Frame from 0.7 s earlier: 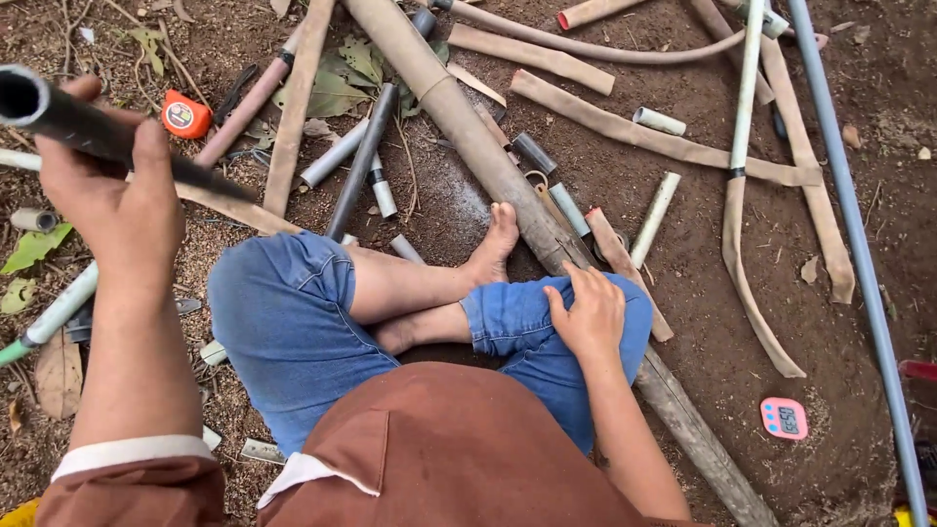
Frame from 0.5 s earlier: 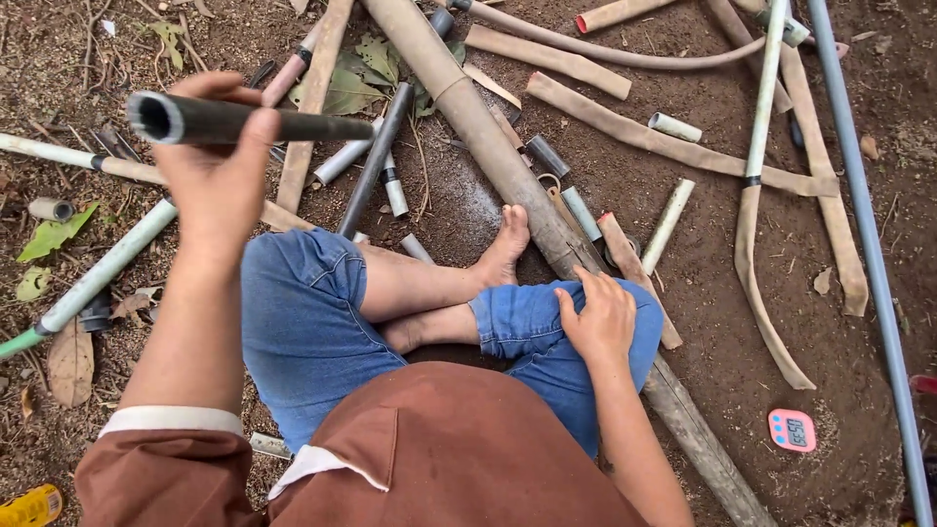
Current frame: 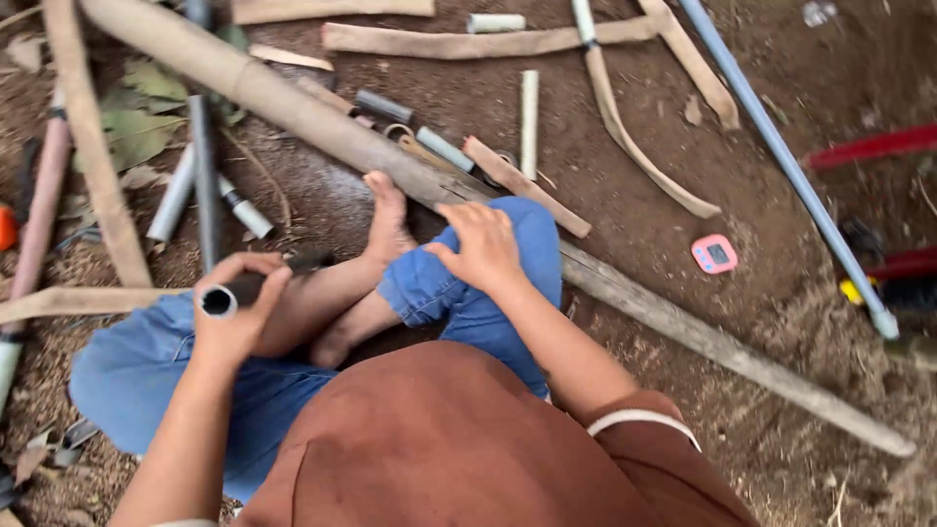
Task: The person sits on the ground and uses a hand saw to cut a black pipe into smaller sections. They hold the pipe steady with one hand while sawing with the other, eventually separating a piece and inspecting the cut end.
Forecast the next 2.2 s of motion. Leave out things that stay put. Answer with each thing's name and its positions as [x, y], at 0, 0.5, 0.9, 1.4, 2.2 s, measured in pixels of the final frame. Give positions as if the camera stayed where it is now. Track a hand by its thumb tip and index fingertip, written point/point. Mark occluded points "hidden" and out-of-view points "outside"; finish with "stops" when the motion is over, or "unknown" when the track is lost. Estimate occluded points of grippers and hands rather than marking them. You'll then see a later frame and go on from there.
black pipe: [263, 283] [210, 351] [237, 381] [298, 313] [275, 309]
left hand: [287, 273]/[280, 277] [63, 419]/[73, 411] [45, 434]/[15, 464] [157, 265]/[148, 293] outside/[21, 280]
right hand: [430, 248]/[438, 207] [335, 348]/[341, 313] [376, 390]/[378, 370] [383, 315]/[397, 307] [393, 312]/[401, 300]

